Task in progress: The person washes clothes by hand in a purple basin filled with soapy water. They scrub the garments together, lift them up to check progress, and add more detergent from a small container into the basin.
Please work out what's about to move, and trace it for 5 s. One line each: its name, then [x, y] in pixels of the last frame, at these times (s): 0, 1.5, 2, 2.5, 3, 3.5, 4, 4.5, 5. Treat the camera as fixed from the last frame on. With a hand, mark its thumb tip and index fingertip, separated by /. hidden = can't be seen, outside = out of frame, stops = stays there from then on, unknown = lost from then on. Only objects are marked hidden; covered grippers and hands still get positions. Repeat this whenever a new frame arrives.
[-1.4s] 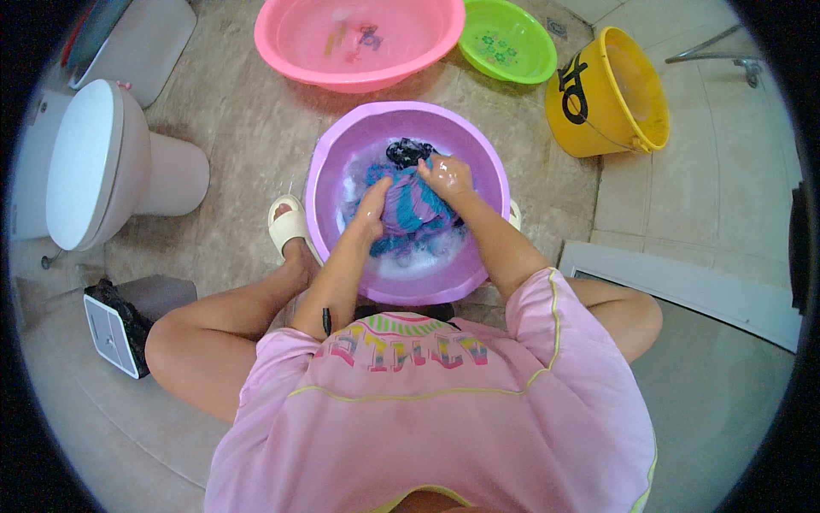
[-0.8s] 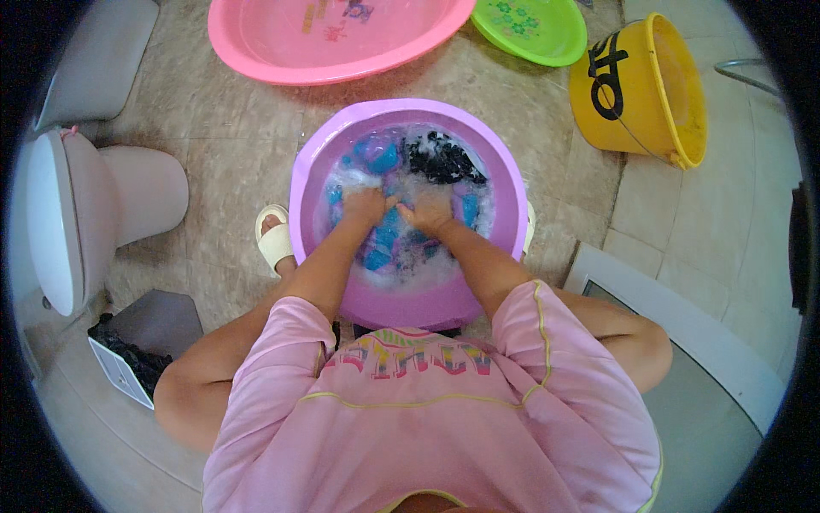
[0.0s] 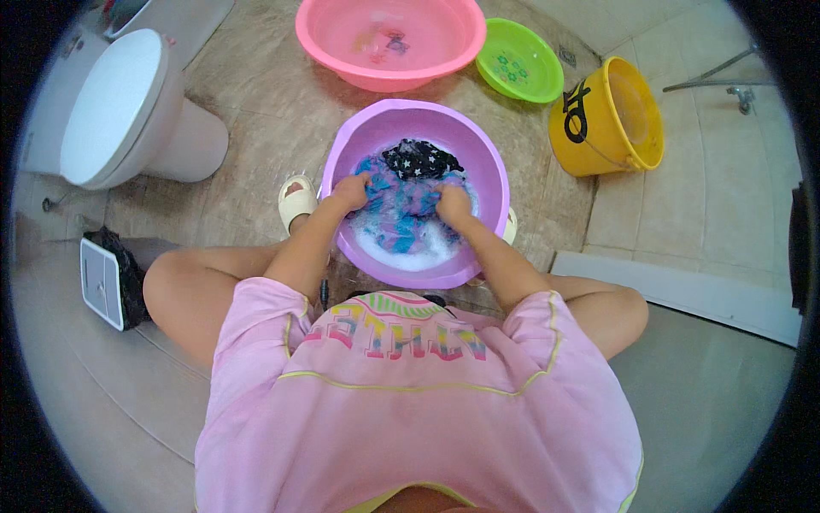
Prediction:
blue and purple striped garment: [400, 208] [405, 212] [402, 219] [414, 200] [446, 159] [435, 172] [424, 161] [421, 168] [426, 146]
left hand: [361, 199]/[369, 185] [403, 200]/[399, 174] [403, 206]/[393, 198] [407, 190]/[396, 181] [423, 151]/[430, 141] [440, 133]/[433, 134] [447, 75]/[450, 81] [452, 88]/[452, 87] [397, 60]/[395, 65]
right hand: [442, 203]/[435, 191] [426, 200]/[437, 182] [424, 190]/[432, 181] [440, 175]/[444, 168] [510, 72]/[506, 76] [474, 118]/[470, 125] [422, 163]/[458, 127] [430, 139]/[434, 131] [501, 105]/[484, 102]

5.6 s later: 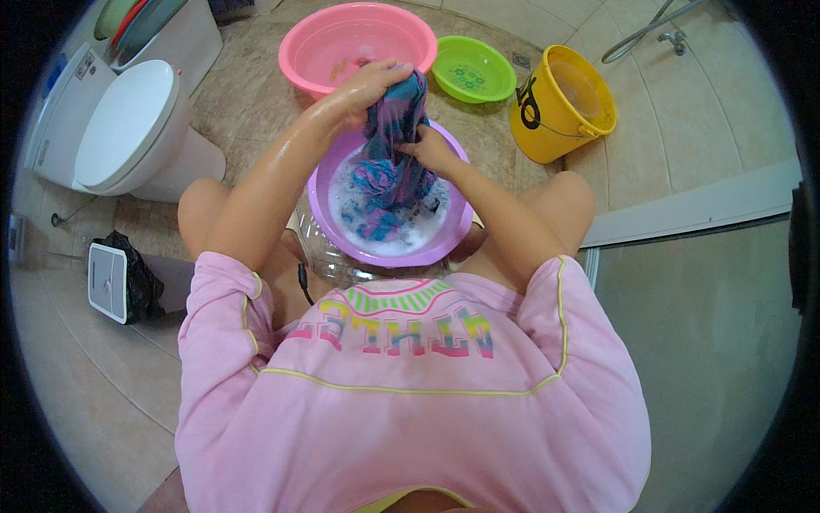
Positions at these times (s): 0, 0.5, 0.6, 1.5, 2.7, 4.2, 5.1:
blue and purple striped garment: [395, 151] [402, 99] [412, 85] [405, 165] [404, 139] [439, 92] [389, 183]
light grey garment with black trim: hidden hidden hidden hidden hidden [418, 235] [404, 181]
left hand: [408, 66]/[413, 71] [340, 16]/[348, 22] outside/[348, 6] [423, 112]/[408, 87] [402, 44]/[415, 50] [380, 263]/[399, 243] [390, 194]/[381, 168]
right hand: [397, 147]/[405, 140] [496, 55]/[482, 51] [527, 33]/[511, 26] [423, 95]/[418, 97] [434, 79]/[432, 72] [462, 42]/[462, 32] [401, 201]/[402, 190]

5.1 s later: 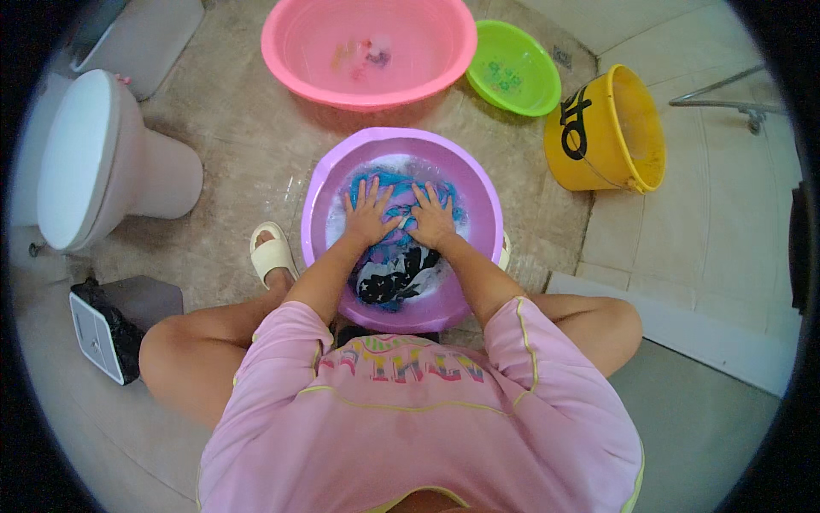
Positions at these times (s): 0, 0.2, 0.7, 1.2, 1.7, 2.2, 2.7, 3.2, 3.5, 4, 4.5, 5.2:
blue and purple striped garment: [398, 205] [399, 215] [400, 211] [400, 202] [394, 202] [394, 217] [400, 211] [409, 208] [402, 209] [397, 189] [395, 233] [393, 223]
left hand: [399, 220]/[391, 187] [397, 220]/[385, 192] [371, 185]/[365, 182] [384, 192]/[398, 194] [375, 201]/[357, 183] [380, 232]/[378, 221] [381, 241]/[347, 209] [405, 262]/[400, 231] [404, 241]/[382, 203] [384, 203]/[379, 177] [398, 257]/[389, 223] [384, 189]/[369, 185]
right hand: [411, 229]/[413, 213] [409, 227]/[411, 210] [420, 190]/[417, 186] [411, 186]/[417, 189] [427, 203]/[431, 173] [404, 216]/[409, 201] [432, 202]/[425, 207] [418, 232]/[447, 195] [402, 239]/[404, 206] [405, 206]/[411, 178] [399, 238]/[411, 201] [395, 187]/[398, 179]

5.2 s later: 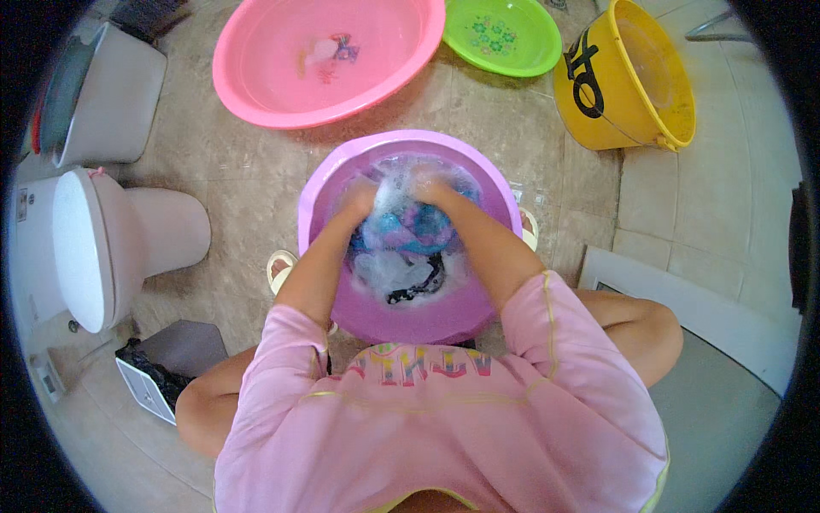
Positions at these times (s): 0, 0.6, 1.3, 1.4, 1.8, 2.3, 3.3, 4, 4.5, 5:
blue and purple striped garment: [407, 224] [403, 260] [407, 236] [409, 240] [395, 238] [413, 244] [406, 251] [374, 245] [396, 248] [400, 257]
black star-print garment: [420, 282] [433, 212] [413, 220] [421, 234] [416, 260] [427, 232] [447, 206] [417, 227] [408, 200] [417, 201]
light grey garment with black trim: [391, 271] [400, 234] [412, 187] [418, 201] [420, 226] [438, 199] hidden [414, 239] [407, 217] [405, 221]
left hand: [390, 192]/[376, 189] [420, 264]/[393, 225] [396, 213]/[391, 203] [403, 232]/[399, 218] [407, 237]/[391, 199] [410, 196]/[385, 169] [396, 231]/[384, 212] [407, 281]/[409, 264] [402, 214]/[397, 196] [396, 246]/[383, 227]
right hand: [401, 188]/[404, 176] [413, 252]/[422, 221] [426, 197]/[432, 181] [438, 225]/[442, 208] [418, 246]/[421, 212] [423, 191]/[429, 182] [400, 208]/[403, 191] [445, 268]/[423, 243] [410, 233]/[416, 206] [422, 240]/[420, 203]

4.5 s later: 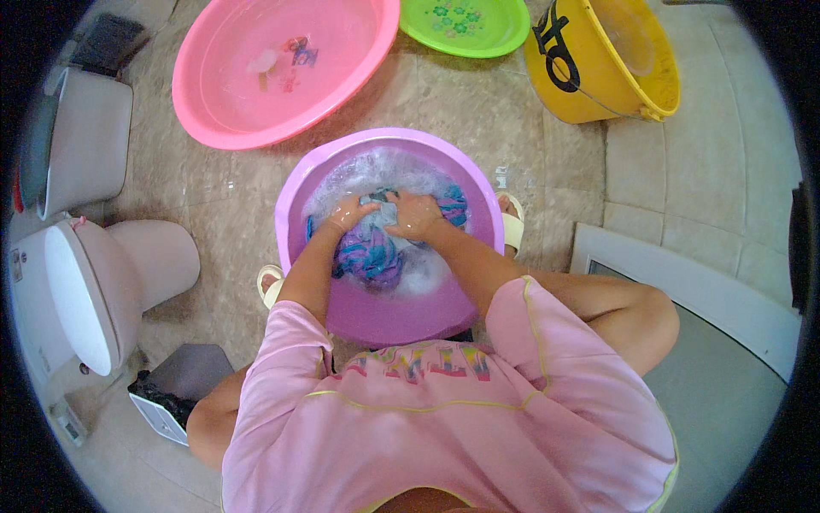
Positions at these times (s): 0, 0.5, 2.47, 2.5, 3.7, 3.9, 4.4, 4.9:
blue and purple striped garment: [377, 246] [382, 261] [391, 215] [393, 212] [432, 204] [403, 220] [379, 215] [394, 220]
black star-print garment: [382, 196] [390, 194] [405, 280] stops
light grey garment with black trim: [384, 213] [382, 219] [405, 310] stops
left hand: [379, 211]/[372, 193] [376, 245]/[361, 226] [373, 236]/[359, 208] [373, 235]/[357, 204] [388, 198]/[393, 169] [321, 187]/[332, 175] [377, 251]/[368, 217] [366, 235]/[358, 203]
right hand: [389, 230]/[391, 201] [401, 236]/[394, 199] [416, 232]/[413, 210] [421, 227]/[418, 207] [689, 161]/[665, 147] [510, 173]/[509, 170] [424, 249]/[418, 222] [484, 230]/[496, 215]

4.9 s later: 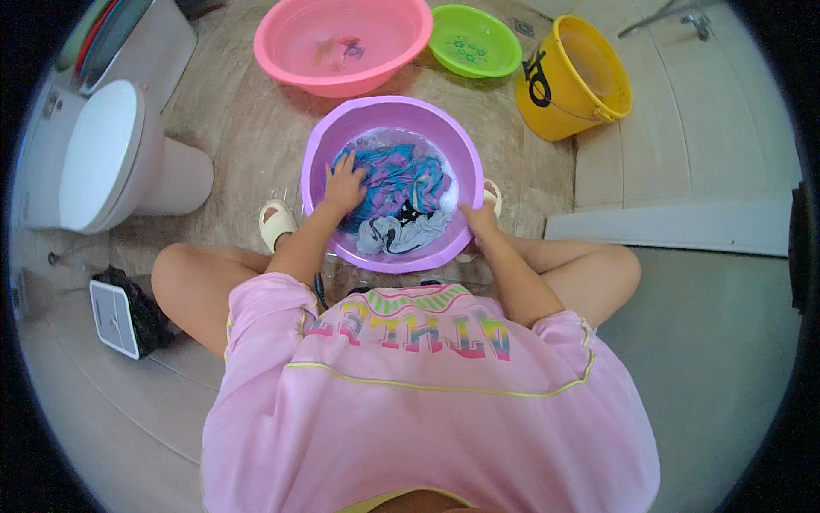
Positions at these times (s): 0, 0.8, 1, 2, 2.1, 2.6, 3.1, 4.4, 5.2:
blue and purple striped garment: [391, 180] [353, 181] [353, 181] [353, 181] [353, 181] [353, 181] [353, 181] [344, 170] [344, 135]
purple plastic basin: [392, 183] [369, 189] [365, 198] [371, 197] [373, 198] [375, 194] [378, 193] [338, 146] [338, 146]
left hand: [364, 196]/[363, 168] [295, 190]/[299, 184] [286, 183]/[293, 184] [289, 163]/[296, 161] [291, 162]/[298, 160] [291, 163]/[298, 160] [299, 203]/[299, 188] [340, 149]/[342, 142] [336, 153]/[335, 143]
right hand: [463, 204]/[473, 197] [466, 181]/[467, 175] [470, 191]/[475, 190] [468, 188]/[475, 189] [469, 187]/[474, 188] [469, 187]/[474, 187] [468, 189]/[474, 179] [529, 419]/[545, 405] [448, 401]/[473, 387]

